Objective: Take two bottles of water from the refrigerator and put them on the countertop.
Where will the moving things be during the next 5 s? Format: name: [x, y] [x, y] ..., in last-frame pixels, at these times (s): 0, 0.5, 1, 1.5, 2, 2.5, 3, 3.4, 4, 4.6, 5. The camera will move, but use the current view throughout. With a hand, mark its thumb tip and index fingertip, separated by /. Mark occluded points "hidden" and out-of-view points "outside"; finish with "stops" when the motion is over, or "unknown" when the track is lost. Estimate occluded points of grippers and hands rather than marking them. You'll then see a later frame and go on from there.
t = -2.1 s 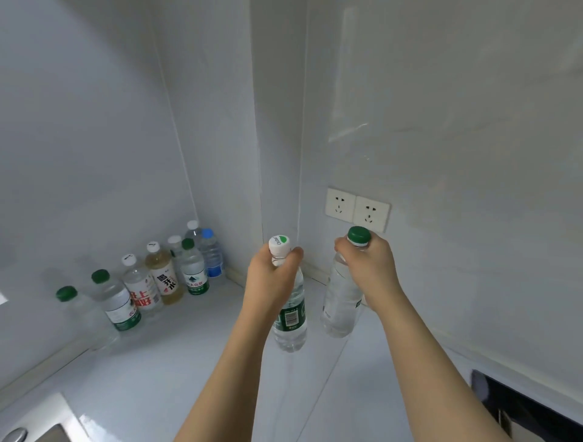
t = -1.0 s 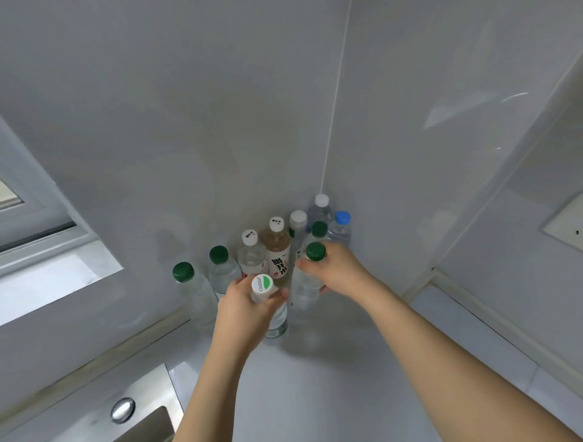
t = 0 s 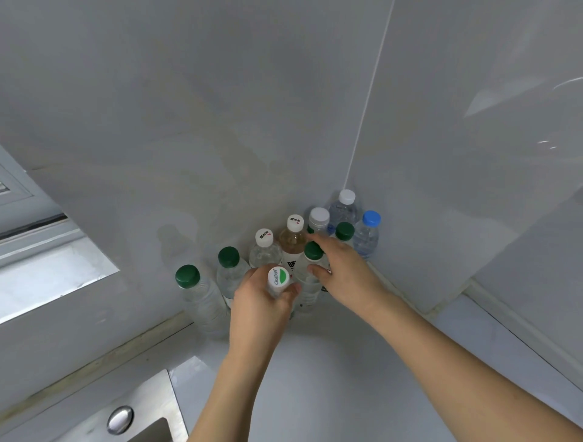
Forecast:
water bottle with white cap and green label: [281, 293] [287, 276] [294, 299] [303, 330] hidden hidden hidden hidden hidden hidden hidden
left hand: [296, 283]/[287, 273] [301, 274]/[281, 258] [310, 277]/[281, 249] [514, 316]/[498, 274] outside unknown
right hand: [307, 265]/[307, 232] [313, 263]/[312, 230] [366, 285]/[375, 245] outside unknown

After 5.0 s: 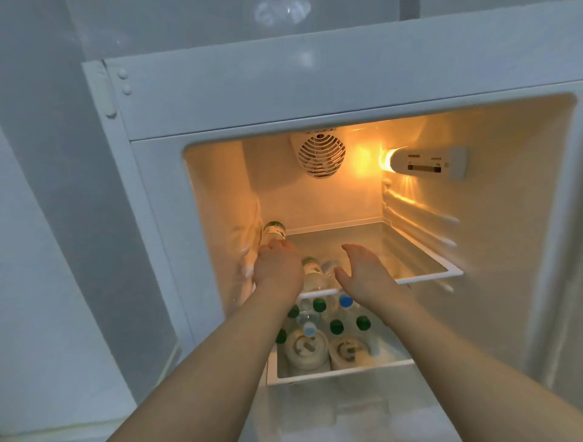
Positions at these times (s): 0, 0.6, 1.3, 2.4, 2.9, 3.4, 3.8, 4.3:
green-capped water bottle with green and white label: [272, 237] [276, 234] [287, 260] [333, 403] [300, 407] [298, 411] outside outside
green-capped water bottle with green and white label: [314, 281] [314, 281] [314, 281] [314, 281] [314, 278] [318, 281] [336, 306] [331, 415]
left hand: [287, 260]/[281, 243] [275, 253]/[272, 222] [286, 187]/[273, 197] [334, 335]/[324, 348] [301, 343]/[295, 354] [301, 351]/[292, 364] [300, 370]/[289, 384] [255, 435]/outside
right hand: [335, 265]/[343, 243] [328, 258]/[334, 247] [363, 267]/[365, 246] [347, 317]/[350, 320] [311, 292]/[313, 305] [323, 290]/[324, 302] [347, 294]/[356, 299] [315, 361]/[338, 374]

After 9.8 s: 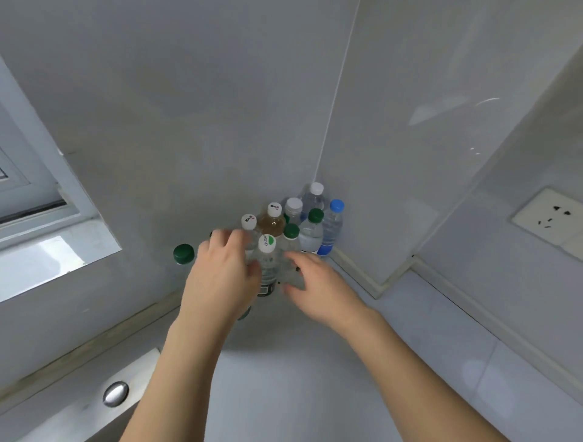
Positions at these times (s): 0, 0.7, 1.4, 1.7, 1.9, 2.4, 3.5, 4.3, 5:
left hand: [250, 255]/[246, 234] outside unknown
right hand: [281, 281]/[281, 246] outside unknown

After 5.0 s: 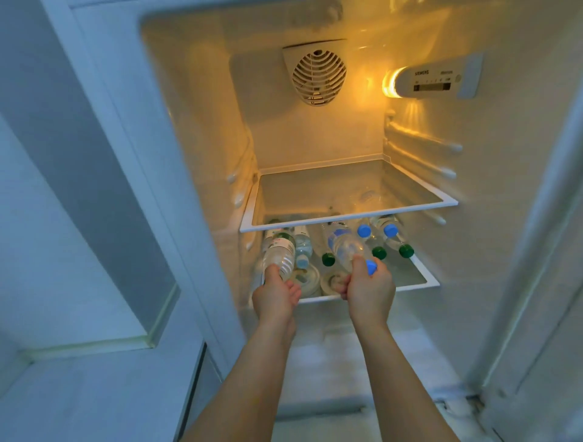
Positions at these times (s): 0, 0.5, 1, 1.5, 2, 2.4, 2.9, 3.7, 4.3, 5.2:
green-capped water bottle with green and white label: [279, 257] [242, 369] outside hidden hidden hidden hidden hidden hidden hidden
blue-capped water bottle with blue label: [351, 250] [322, 340] outside hidden hidden hidden hidden hidden hidden hidden
left hand: [278, 266]/[288, 277] [213, 364]/[230, 378] outside unknown
right hand: [356, 253]/[350, 266] [342, 326]/[344, 342] outside unknown

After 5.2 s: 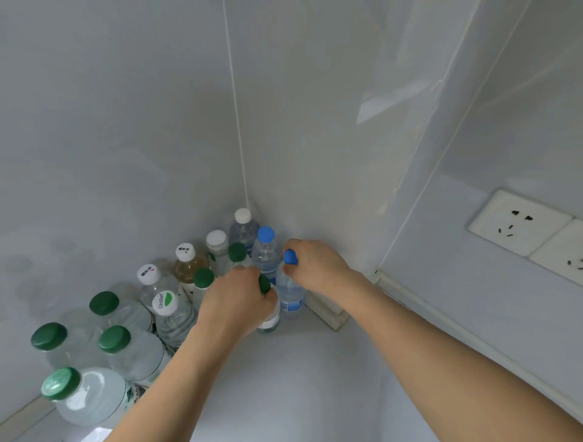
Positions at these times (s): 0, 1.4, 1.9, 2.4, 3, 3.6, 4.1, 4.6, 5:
green-capped water bottle with green and white label: [269, 308] [274, 335] hidden hidden hidden hidden hidden hidden hidden
blue-capped water bottle with blue label: [291, 284] [276, 270] [276, 270] hidden hidden hidden hidden hidden hidden
left hand: [267, 281]/[255, 289] [477, 347]/[478, 308] outside unknown
right hand: [288, 263]/[289, 259] [563, 410]/[574, 354] unknown

